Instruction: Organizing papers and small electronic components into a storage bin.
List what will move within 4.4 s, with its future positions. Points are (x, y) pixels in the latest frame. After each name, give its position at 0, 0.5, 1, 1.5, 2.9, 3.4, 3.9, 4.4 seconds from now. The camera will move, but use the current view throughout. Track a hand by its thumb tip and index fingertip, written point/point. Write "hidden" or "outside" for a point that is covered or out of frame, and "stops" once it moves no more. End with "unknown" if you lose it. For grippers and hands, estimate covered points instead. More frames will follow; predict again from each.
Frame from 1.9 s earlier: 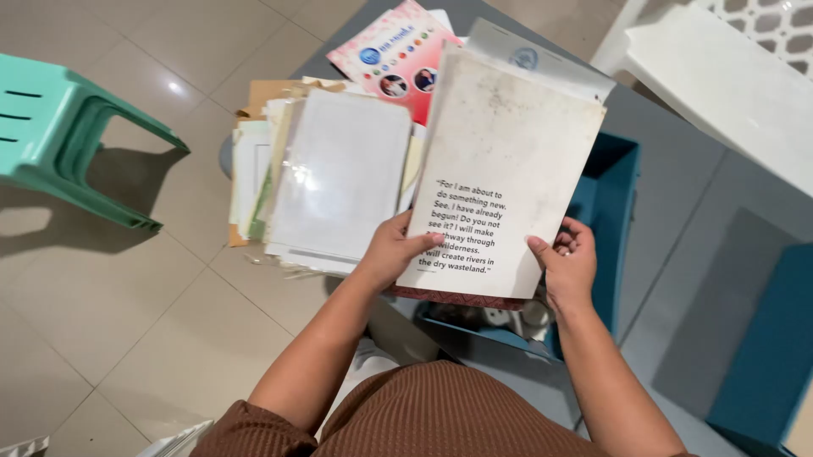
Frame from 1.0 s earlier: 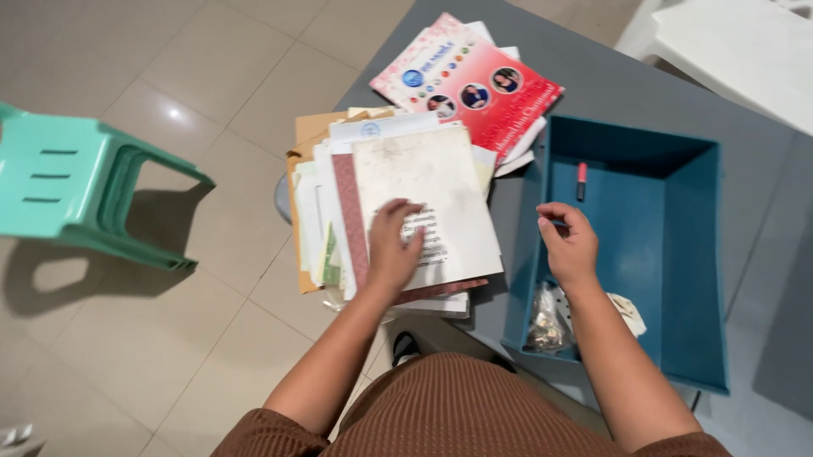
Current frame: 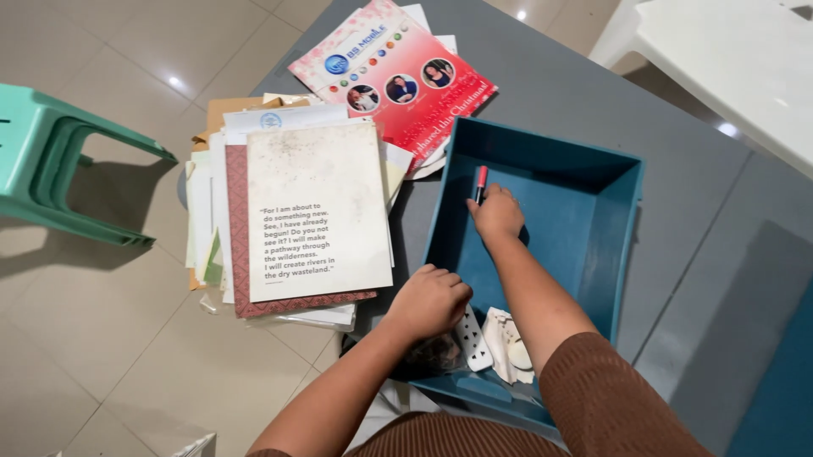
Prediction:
red and black marker: (480, 184) (499, 252) (434, 224) (453, 241) stops
white power socket block: (473, 340) (473, 340) (482, 340) (474, 331) (483, 293) (444, 258) (469, 263) (469, 263)
crumpled beige paper: (506, 345) (506, 345) (506, 345) (506, 345) (506, 345) (506, 345) (506, 345) (567, 359)
left hand: (463, 304)/(461, 301) (472, 292)/(482, 251) (427, 245)/(423, 213) (454, 329)/(468, 325) (463, 305)/(450, 276) (442, 304)/(423, 267) (498, 323)/(507, 290) (559, 373)/(565, 353)
right hand: (468, 203)/(489, 195) (501, 259)/(504, 248) (487, 335)/(498, 318) (479, 348)/(485, 312) (504, 303)/(516, 269) (448, 243)/(447, 218) (529, 300)/(535, 278) (560, 367)/(589, 314)

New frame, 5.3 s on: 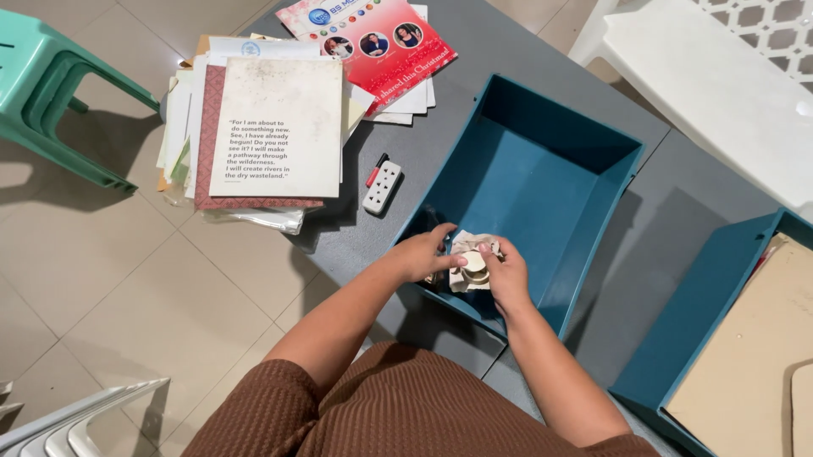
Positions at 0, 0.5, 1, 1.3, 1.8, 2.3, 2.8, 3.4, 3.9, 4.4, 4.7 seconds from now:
crumpled beige paper: (471, 260) (478, 205) (419, 179) (428, 186) (425, 196) stops
small cream tape coil: (474, 265) (476, 222) (419, 186) (430, 177) (451, 160) stops
clear plastic hardware bag: (434, 277) (434, 277) (434, 277) (434, 277) (434, 277) (448, 261) (497, 300) (529, 277) (425, 286) (411, 285) (405, 265)
left hand: (466, 265)/(451, 225) (467, 216)/(454, 191) (408, 176)/(415, 172) (412, 191)/(419, 186) (429, 175)/(442, 164) (463, 286)/(471, 273) (498, 294)/(504, 270) (507, 242)/(497, 247) (427, 265)/(433, 247) (414, 286)/(404, 246) (392, 273)/(411, 244)
right hand: (482, 246)/(480, 240) (495, 208)/(495, 198) (433, 169)/(429, 163) (441, 172)/(446, 168) (495, 235)/(493, 224) (448, 284)/(443, 275) (501, 287)/(491, 288) (545, 287)/(548, 290) (441, 298)/(444, 298) (424, 295)/(424, 300) (434, 277)/(428, 279)

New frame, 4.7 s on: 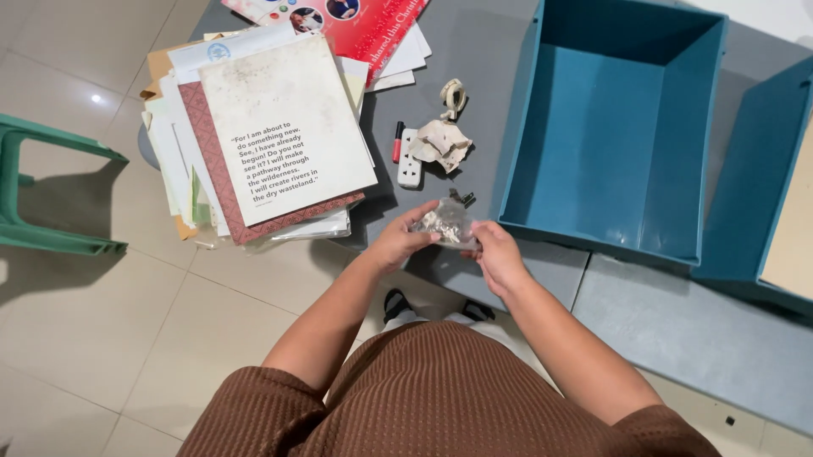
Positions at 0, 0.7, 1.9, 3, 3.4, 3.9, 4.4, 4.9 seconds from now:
clear plastic hardware bag: (446, 225) (448, 199) (440, 199) (445, 196) (447, 195) (456, 191) (451, 199) (447, 236)
left hand: (436, 237)/(440, 204) (427, 175)/(436, 162) (425, 181)/(430, 171) (418, 177)/(442, 181) (430, 190)/(438, 185) (443, 182)/(452, 179) (428, 202)/(446, 221) (437, 233)/(440, 215)
right hand: (474, 226)/(468, 231) (471, 210)/(468, 219) (451, 194)/(463, 190) (458, 180)/(465, 179) (464, 180)/(472, 179) (457, 205)/(460, 165) (483, 197)/(464, 183) (462, 207)/(466, 207)

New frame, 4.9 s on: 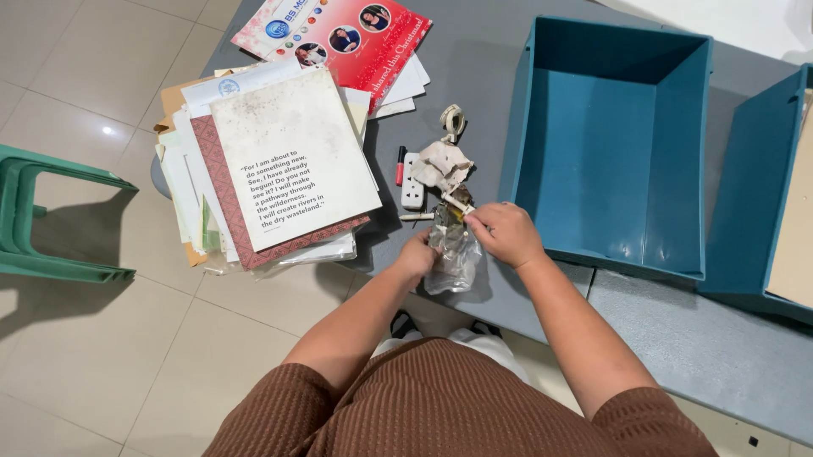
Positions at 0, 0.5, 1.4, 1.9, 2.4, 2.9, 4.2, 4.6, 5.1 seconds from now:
clear plastic hardware bag: (452, 250) (444, 240) (434, 245) (442, 241) (444, 230) (459, 222) (441, 230) (447, 202) (476, 198)
tarnished metal hinge: hidden hidden hidden hidden hidden (474, 241) (469, 266) (467, 250) (482, 256)
left hand: (443, 248)/(444, 231) (423, 238)/(438, 227) (427, 261)/(415, 249) (424, 231)/(421, 226) (421, 216)/(421, 219) (450, 247)/(451, 241) (425, 210)/(432, 207) (432, 191)/(439, 190) (479, 183)/(465, 194)
right hand: (467, 220)/(471, 221) (468, 238)/(457, 223) (460, 248)/(467, 228) (461, 259)/(465, 240) (474, 254)/(475, 241) (478, 246)/(472, 241) (469, 258)/(465, 261) (475, 255)/(474, 262) (481, 244)/(491, 212)

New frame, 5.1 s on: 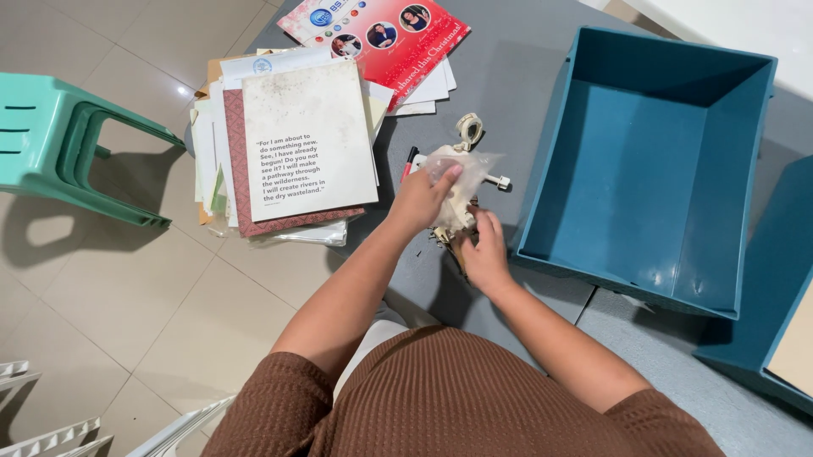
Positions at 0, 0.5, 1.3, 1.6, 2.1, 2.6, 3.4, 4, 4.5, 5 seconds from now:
clear plastic hardware bag: (457, 185) (449, 196) (452, 207) (446, 198) (434, 214) (431, 218) (407, 199) (396, 178) (396, 183) (382, 174)
tarnished metal hinge: (460, 248) hidden hidden hidden (464, 275) stops
left hand: (459, 170)/(450, 181) (445, 230)/(431, 181) (456, 224)/(443, 181) (430, 226)/(427, 185) (426, 253)/(423, 207) (433, 245)/(430, 231) (393, 221)/(394, 197) (342, 178)/(335, 147) (385, 204)/(383, 196) (372, 180)/(366, 182)
right hand: (462, 235)/(477, 204) (468, 219)/(461, 212) (480, 221)/(458, 221) (480, 223)/(458, 226) (459, 231)/(461, 216) (445, 239)/(448, 217) (431, 222)/(434, 205) (424, 192)/(421, 181) (408, 190)/(414, 200) (382, 204)/(404, 173)

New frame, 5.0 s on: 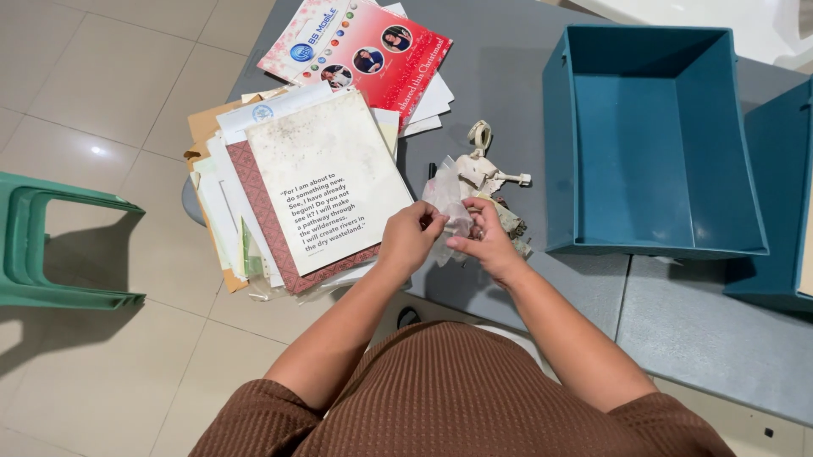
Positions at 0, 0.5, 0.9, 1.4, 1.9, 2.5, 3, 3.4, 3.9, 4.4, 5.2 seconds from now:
clear plastic hardware bag: (448, 209) (454, 219) (465, 223) (464, 241) (485, 248) (501, 239) (486, 247) (460, 258) (476, 268) (477, 264) (475, 250)
tarnished metal hinge: (518, 245) (500, 248) (487, 259) (487, 259) (521, 255) (535, 252) (531, 277) (523, 271) (514, 264) (506, 257) (509, 246)
left hand: (444, 218)/(434, 220) (461, 228)/(452, 227) (466, 222)/(456, 222) (463, 239)/(454, 241) (492, 239)/(485, 246) (522, 249)/(509, 253) (521, 262)/(510, 260) (492, 257)/(480, 261) (476, 252)/(466, 255) (482, 239)/(471, 244) (475, 218)/(469, 223)
right hand: (454, 238)/(465, 204) (500, 266)/(511, 237) (503, 273)/(513, 253) (508, 254)/(514, 247) (545, 256)/(551, 254) (545, 250)/(540, 252) (515, 254)/(505, 248) (490, 247)/(481, 243) (489, 251)/(494, 247) (516, 269)/(520, 251) (525, 252)/(528, 247)

